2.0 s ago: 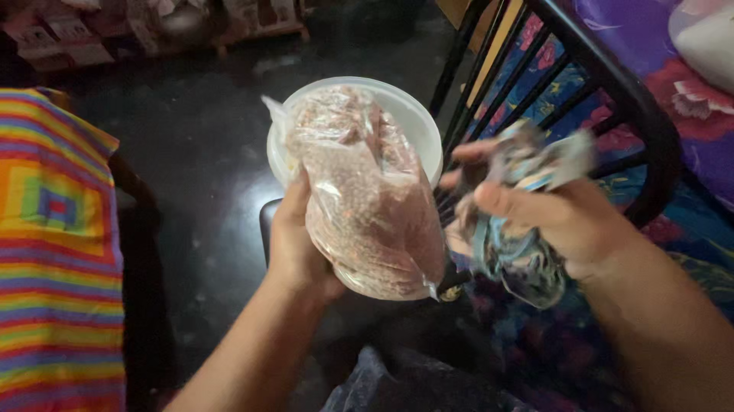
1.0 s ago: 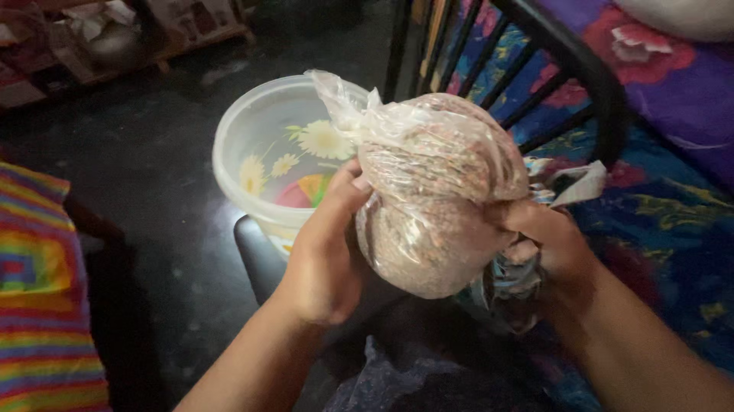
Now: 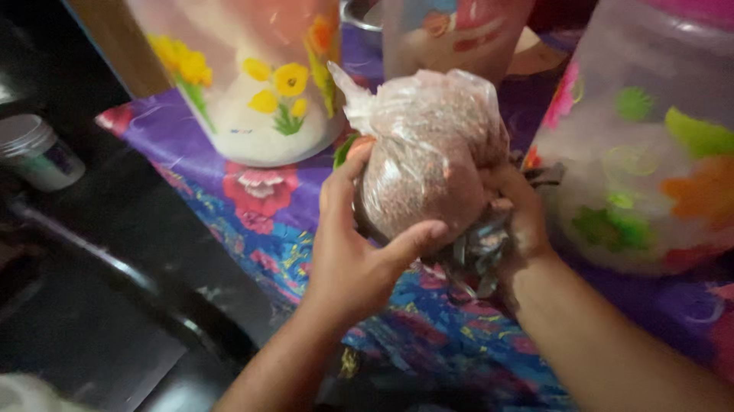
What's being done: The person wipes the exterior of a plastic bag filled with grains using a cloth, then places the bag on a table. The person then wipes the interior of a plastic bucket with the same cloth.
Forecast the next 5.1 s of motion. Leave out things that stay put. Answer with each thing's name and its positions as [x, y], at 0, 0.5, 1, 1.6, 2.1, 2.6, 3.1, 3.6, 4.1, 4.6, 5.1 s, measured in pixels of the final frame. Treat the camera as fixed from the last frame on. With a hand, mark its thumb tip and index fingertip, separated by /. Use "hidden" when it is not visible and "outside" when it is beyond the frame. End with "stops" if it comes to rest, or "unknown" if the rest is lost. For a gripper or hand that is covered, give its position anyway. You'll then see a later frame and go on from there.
clear plastic bag of brown lentils: [427, 154] [370, 103] [358, 90] [447, 27] hidden hidden hidden hidden hidden hidden hidden
crumpled patterned cloth: [482, 246] [438, 156] [390, 150] [351, 219] [321, 206] [310, 212] [365, 219] [376, 229] [364, 236] [360, 229] [386, 171]
translucent plastic bucket with daisy print: [29, 396] [29, 396] [29, 396] [29, 396] [29, 396] [29, 396] [326, 212] [348, 203] [354, 207] [348, 196] [335, 185]
green plastic bag of yellow grains: [312, 217] [312, 217] [312, 217] [312, 217] [312, 217] [312, 217] [312, 217] [312, 217] [337, 245] [289, 230] [286, 148]
left hand: [437, 230]/[363, 147] [377, 160]/[327, 96] [316, 128]/[289, 97] [289, 174]/[350, 159] [314, 189]/[324, 170] [291, 180]/[311, 148] [260, 227]/[258, 186] [295, 219]/[289, 166] [308, 207]/[303, 172] [283, 204]/[281, 166] [277, 184]/[277, 170]
right hand: [494, 167]/[459, 158] [430, 106]/[445, 97] [378, 167]/[373, 113] [302, 223]/[296, 182] [310, 245]/[291, 163] [285, 265]/[254, 169] [351, 225]/[358, 208] [362, 236]/[354, 211] [357, 242]/[360, 226] [362, 241]/[359, 228] [363, 172]/[361, 151]

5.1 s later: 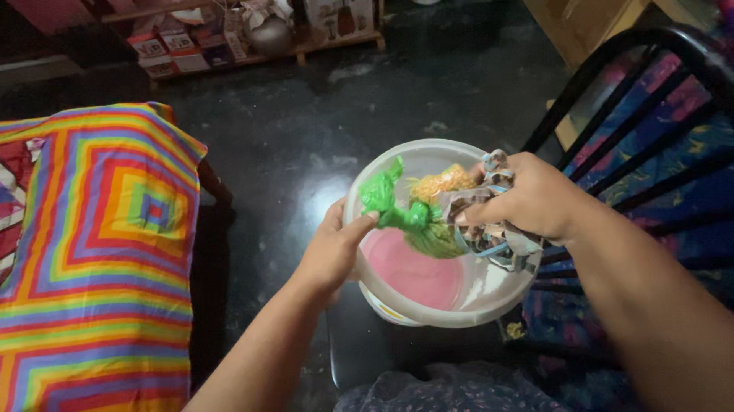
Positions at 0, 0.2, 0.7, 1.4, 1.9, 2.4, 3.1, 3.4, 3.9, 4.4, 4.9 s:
crumpled patterned cloth: [491, 223] [504, 217] [521, 217] outside outside outside [372, 348] [397, 399] [435, 345] outside outside
translucent plastic bucket with daisy print: [442, 235] [450, 238] [452, 252] [487, 278] stops
green plastic bag of yellow grains: [427, 208] [444, 201] [456, 204] outside outside outside outside outside outside outside outside
left hand: [372, 220]/[367, 201] [375, 229]/[363, 201] [382, 233]/[353, 211] [269, 281]/[354, 261] [317, 384]/[310, 317] [341, 394]/[378, 347] [344, 396]/[352, 350] [271, 379]/[358, 346] [290, 351]/[291, 320] [309, 384]/[369, 344] [293, 378]/[339, 344]
right hand: [465, 220]/[462, 196] [480, 208]/[480, 183] [497, 202]/[497, 178] outside/[378, 381] outside/[456, 381] outside [350, 371]/[346, 339] outside/[368, 378] [396, 377]/[413, 334] outside outside

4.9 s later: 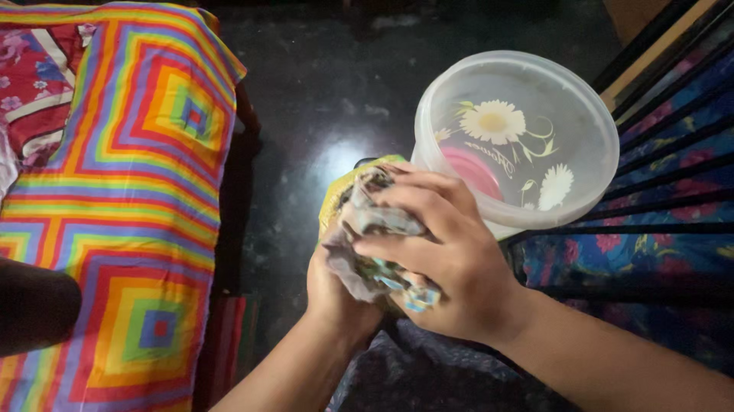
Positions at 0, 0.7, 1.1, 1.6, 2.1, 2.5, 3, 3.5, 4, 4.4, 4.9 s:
crumpled patterned cloth: [373, 240] [406, 173] [446, 159] [433, 146] [402, 151] [434, 106] [448, 134] [375, 223] [386, 217] [447, 198] [449, 228]
green plastic bag of yellow grains: [342, 200] [373, 252] [392, 235] [382, 199] [380, 214] [389, 180] [397, 183] [404, 293] [363, 249] [344, 217] [332, 211]
left hand: [340, 209]/[384, 190] [355, 206]/[389, 198] [327, 180]/[410, 181] [336, 161]/[402, 161] [364, 172]/[397, 160] [334, 156]/[394, 140] [354, 139]/[402, 124] [341, 205]/[376, 187] [322, 195]/[356, 177] [303, 189]/[344, 171] [287, 188]/[326, 172]
right hand: [385, 279]/[363, 250] [386, 187]/[392, 148] [405, 205]/[407, 160] [401, 177]/[425, 137] [374, 183]/[385, 135] [411, 111]/[395, 110] [403, 162]/[439, 130] [369, 259]/[363, 193] [381, 235]/[367, 203] [443, 227]/[423, 197] [432, 247]/[420, 234]

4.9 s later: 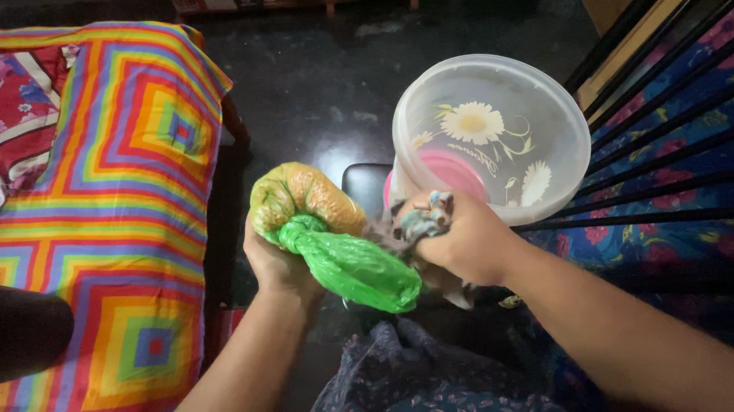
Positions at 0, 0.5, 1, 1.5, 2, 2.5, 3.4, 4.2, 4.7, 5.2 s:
crumpled patterned cloth: [422, 229] [421, 273] [425, 274] [440, 236] [399, 289] [384, 303] [441, 267] [434, 290] [425, 281] [448, 278]
green plastic bag of yellow grains: [310, 217] [317, 211] [377, 265] [395, 225] [391, 249] [390, 262] [367, 265] [374, 261] [382, 247] [372, 287]
left hand: [265, 197]/[302, 179] [275, 188]/[290, 171] [380, 277]/[384, 232] [387, 226]/[386, 193] [388, 238]/[397, 211] [384, 249]/[391, 218] [323, 213]/[365, 204] [326, 218]/[348, 203] [363, 256]/[357, 240] [356, 269]/[347, 228]
right hand: [406, 248]/[395, 236] [382, 266]/[373, 254] [380, 240]/[386, 236] [397, 203]/[379, 207] [385, 225]/[364, 221] [388, 259]/[364, 253] [405, 256]/[396, 226] [393, 262]/[407, 204] [398, 273]/[406, 245] [416, 265]/[403, 246]

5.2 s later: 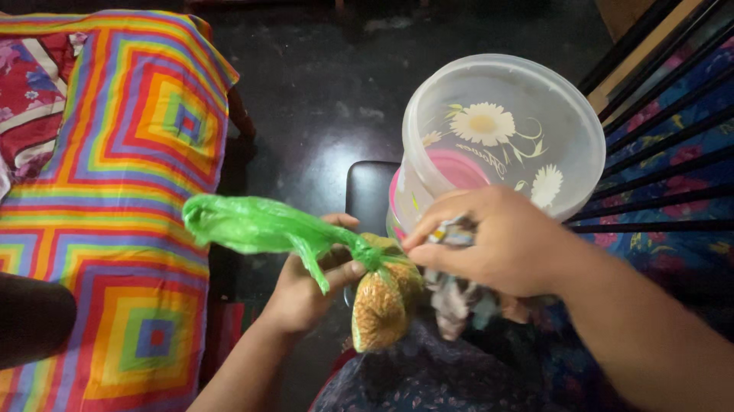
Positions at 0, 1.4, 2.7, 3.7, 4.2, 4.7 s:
crumpled patterned cloth: [456, 280] [414, 250] [418, 244] [447, 285] [463, 289] [468, 288]
green plastic bag of yellow grains: [378, 286] [377, 296] [378, 279] [346, 286] [365, 299] [395, 254]
left hand: [362, 267]/[354, 225] [379, 236]/[384, 226] [370, 246]/[377, 236] [329, 220]/[339, 218] [355, 244]/[364, 245] [383, 273]/[392, 252]
right hand: [425, 266]/[411, 246] [392, 252]/[397, 236] [390, 244]/[400, 230] [408, 252]/[384, 203] [417, 256]/[424, 251] [418, 257]/[421, 230]

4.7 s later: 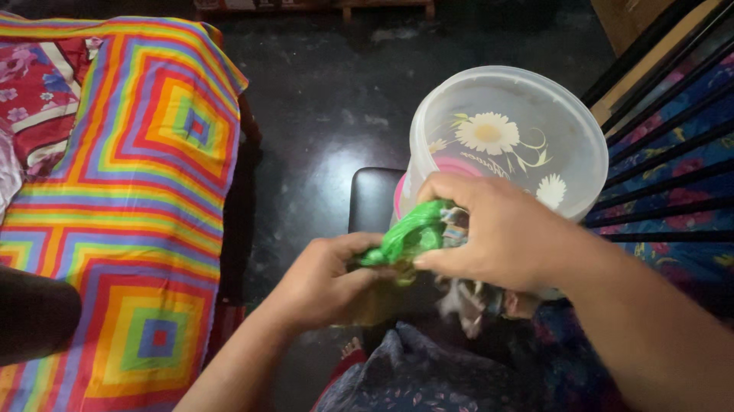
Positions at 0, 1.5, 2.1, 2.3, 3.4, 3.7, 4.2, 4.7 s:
crumpled patterned cloth: [468, 292] [392, 302] [414, 296] [415, 298] [412, 307] [414, 306] [408, 307] [411, 315]
green plastic bag of yellow grains: [396, 257] [355, 246] [374, 239] [376, 239] [372, 250] [377, 253] [377, 239] [374, 228]
left hand: [384, 276]/[394, 256] [351, 248]/[336, 235] [363, 280]/[374, 270] [366, 272]/[374, 266] [363, 262]/[369, 255] [374, 261]/[375, 252] [371, 248]/[350, 245] [370, 245]/[346, 257]
right hand: [418, 260]/[422, 234] [375, 269]/[366, 254] [392, 235]/[387, 233] [394, 239]/[384, 238] [396, 257]/[404, 247] [398, 251]/[410, 243] [401, 244]/[401, 228] [383, 267]/[383, 243]

